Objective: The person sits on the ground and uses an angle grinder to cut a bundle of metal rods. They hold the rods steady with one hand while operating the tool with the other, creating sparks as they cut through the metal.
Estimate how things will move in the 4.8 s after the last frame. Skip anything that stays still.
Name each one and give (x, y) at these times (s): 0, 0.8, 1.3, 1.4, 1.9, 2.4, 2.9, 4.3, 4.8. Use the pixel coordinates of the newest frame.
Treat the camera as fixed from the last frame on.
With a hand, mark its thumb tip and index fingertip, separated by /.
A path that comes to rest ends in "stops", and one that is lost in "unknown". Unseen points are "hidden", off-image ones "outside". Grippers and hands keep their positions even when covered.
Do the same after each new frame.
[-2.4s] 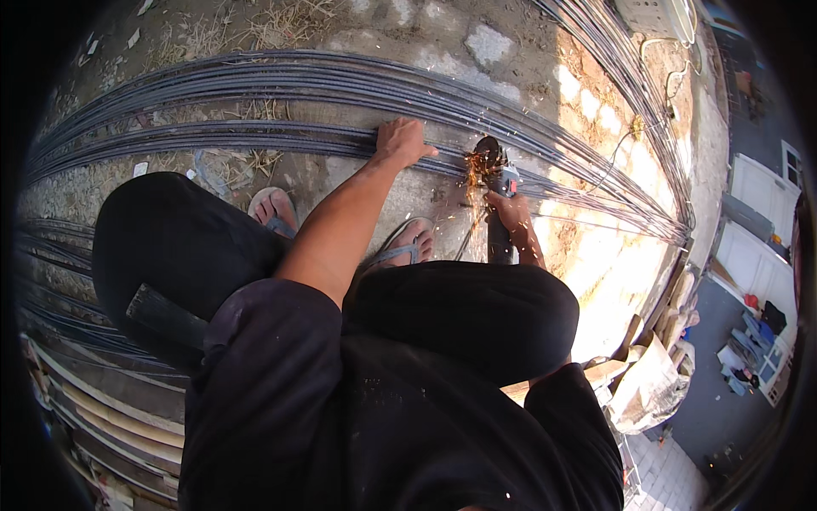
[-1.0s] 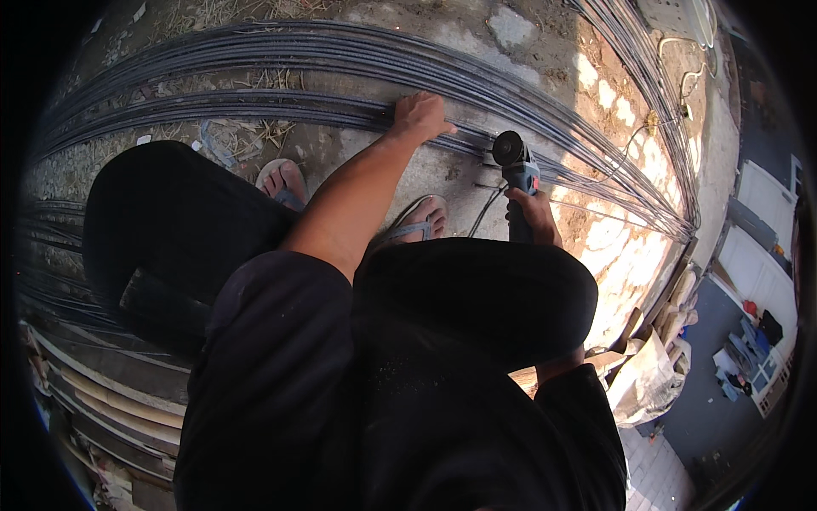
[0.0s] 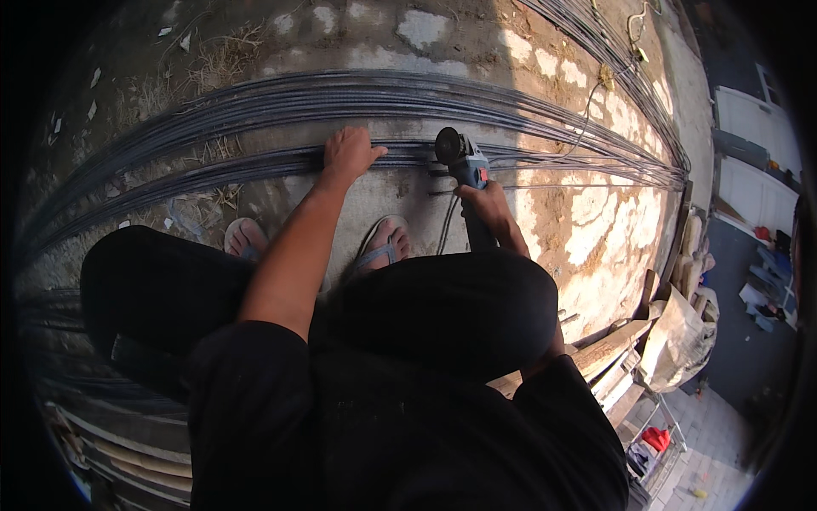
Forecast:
small bundle of steel rods: (347, 155) (355, 156) (365, 157) (364, 155) (369, 153) (373, 154) (364, 157) stops
left hand: (385, 153)/(360, 154) (391, 151)/(370, 150) (397, 150)/(379, 146) (397, 150)/(380, 147) (400, 150)/(382, 145) (398, 154)/(380, 148) (394, 155)/(378, 150) stops
right hand: (460, 189)/(466, 197) (461, 184)/(469, 192) (462, 181)/(469, 189) (464, 180)/(468, 187) (468, 179)/(473, 187) (466, 174)/(474, 182) (461, 180)/(467, 185) stops

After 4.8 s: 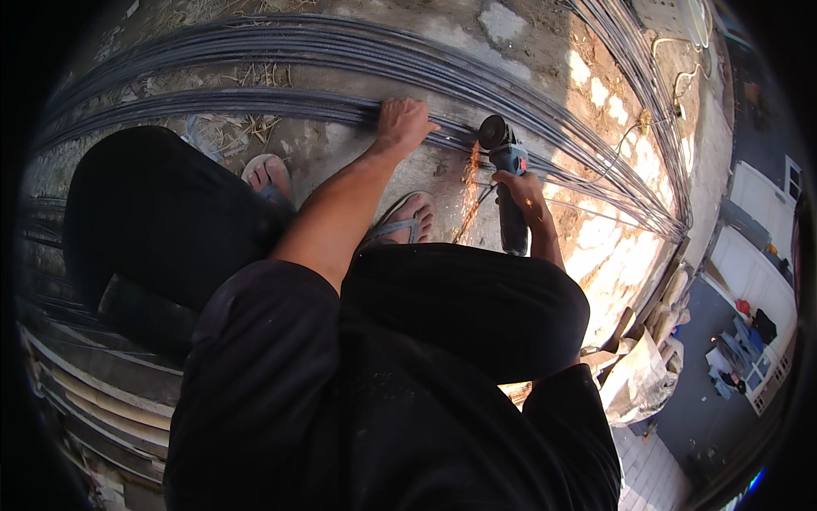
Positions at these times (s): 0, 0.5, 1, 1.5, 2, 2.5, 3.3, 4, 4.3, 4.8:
blue and black angle grinder: (508, 169) (502, 175) (544, 192) (527, 196) (503, 183) (501, 176) (502, 163) stops
left hand: (438, 128)/(417, 120) (441, 115)/(422, 105) (428, 114)/(426, 98) (415, 118)/(408, 108) (426, 128)/(401, 119) (430, 129)/(405, 124) (433, 131)/(415, 123) stops
right hand: (497, 174)/(501, 186) (492, 186)/(498, 196) (533, 199)/(526, 206) (515, 207)/(510, 212) (492, 192)/(493, 199) (490, 182)/(494, 191) (495, 174)/(496, 182) (496, 172)/(497, 178) (493, 174)/(496, 181) (492, 178)/(498, 186)

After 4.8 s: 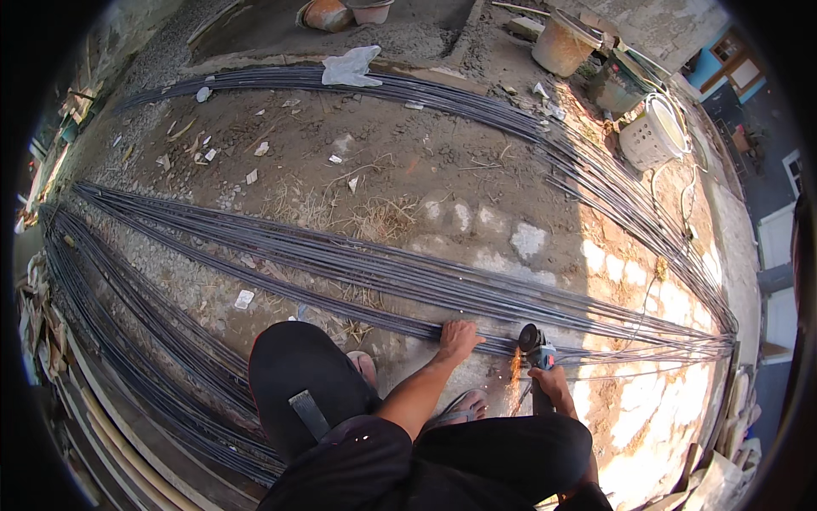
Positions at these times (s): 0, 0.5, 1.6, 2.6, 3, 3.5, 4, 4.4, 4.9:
blue and black angle grinder: (539, 360) (534, 362) (540, 365) (541, 360) (541, 366) (538, 369) (568, 377) (554, 381) (566, 381)
left hand: (484, 340)/(471, 335) (478, 342)/(465, 336) (482, 339)/(466, 334) (482, 340)/(467, 335) (482, 339)/(468, 334) (480, 339)/(465, 334) (489, 318)/(480, 308) (468, 340)/(459, 326) (473, 337)/(450, 337)
right hand: (532, 373)/(539, 378) (524, 373)/(530, 378) (532, 374)/(538, 381) (532, 371)/(537, 377) (533, 375)/(538, 383) (531, 377)/(536, 384) (558, 388)/(556, 394) (543, 394)/(542, 398) (554, 393)/(554, 397)

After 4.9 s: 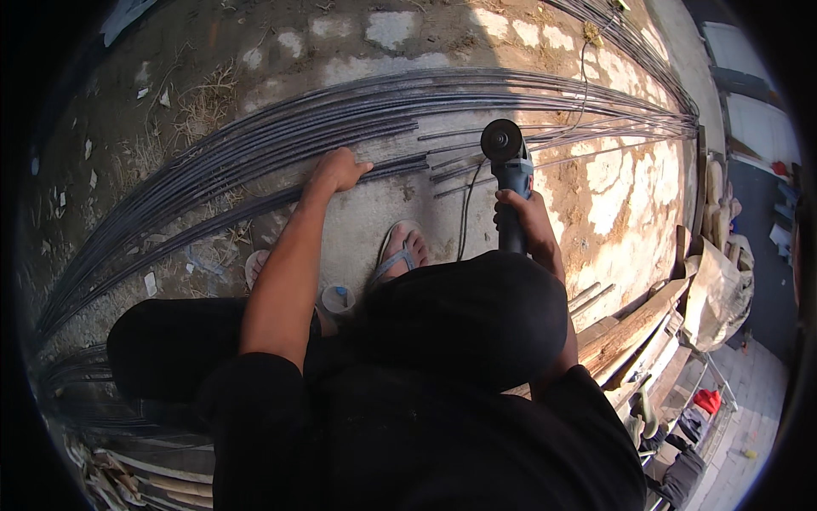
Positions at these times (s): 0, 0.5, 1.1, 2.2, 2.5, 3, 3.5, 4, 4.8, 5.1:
blue and black angle grinder: (511, 175) (503, 175) (509, 176) (475, 144) (474, 144) (475, 151) (503, 173) (486, 150) (471, 179) (469, 176)
right hand: (500, 195)/(503, 199) (495, 196)/(495, 197) (499, 194)/(502, 200) (467, 155)/(471, 154) (464, 153)/(467, 148) (466, 164)/(472, 160) (494, 184)/(488, 186) (483, 141)/(474, 143) (464, 194)/(470, 192) (463, 190)/(469, 189)

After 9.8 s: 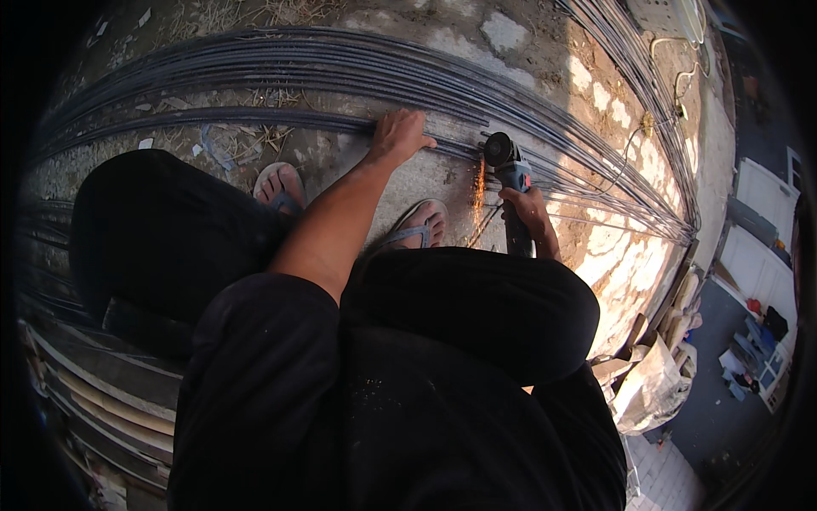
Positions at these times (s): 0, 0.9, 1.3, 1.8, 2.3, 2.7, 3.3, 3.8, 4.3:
blue and black angle grinder: (513, 180) (513, 180) (513, 184) (512, 184) (511, 185) (510, 187) (548, 219) (523, 205) (524, 210)
small bundle of steel rods: (398, 133) (397, 132) (398, 133) (397, 133) (396, 132) (394, 133) (395, 121) (381, 127) (381, 117)
left hand: (433, 144)/(414, 129) (433, 144)/(415, 130) (433, 143)/(414, 130) (432, 144)/(414, 130) (432, 144)/(414, 130) (430, 143)/(410, 130) (455, 98)/(432, 95) (421, 114)/(420, 101) (423, 100)/(426, 87)
right hand: (503, 192)/(507, 202) (504, 191)/(509, 199) (505, 196)/(510, 204) (503, 195)/(509, 202) (502, 196)/(508, 204) (500, 199)/(506, 205) (536, 227)/(531, 230) (514, 211)/(508, 213) (514, 217)/(510, 221)

